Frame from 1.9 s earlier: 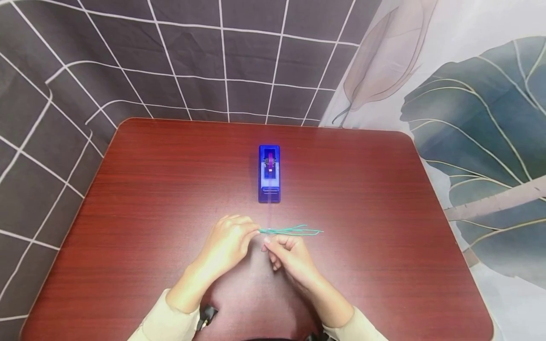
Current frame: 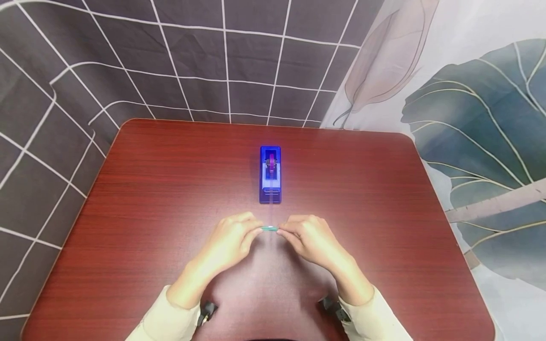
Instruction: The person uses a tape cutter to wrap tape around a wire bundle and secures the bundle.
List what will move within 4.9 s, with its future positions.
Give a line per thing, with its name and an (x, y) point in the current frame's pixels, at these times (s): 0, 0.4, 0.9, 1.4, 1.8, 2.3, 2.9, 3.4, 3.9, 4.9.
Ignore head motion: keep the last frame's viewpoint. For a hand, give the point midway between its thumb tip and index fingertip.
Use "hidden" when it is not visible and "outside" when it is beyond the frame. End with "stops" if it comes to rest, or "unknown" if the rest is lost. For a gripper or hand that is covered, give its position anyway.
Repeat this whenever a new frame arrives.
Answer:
right hand: (281, 234) (282, 230) (283, 230) (282, 228) (282, 228) (282, 226) stops

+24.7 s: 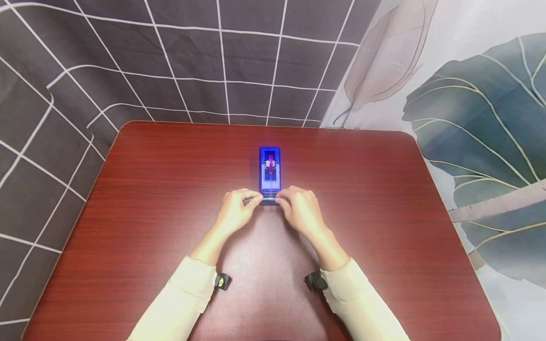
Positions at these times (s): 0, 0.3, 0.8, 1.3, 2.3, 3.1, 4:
left hand: (264, 196) (264, 196) (264, 197) (265, 191) (273, 186) (268, 194) (269, 203)

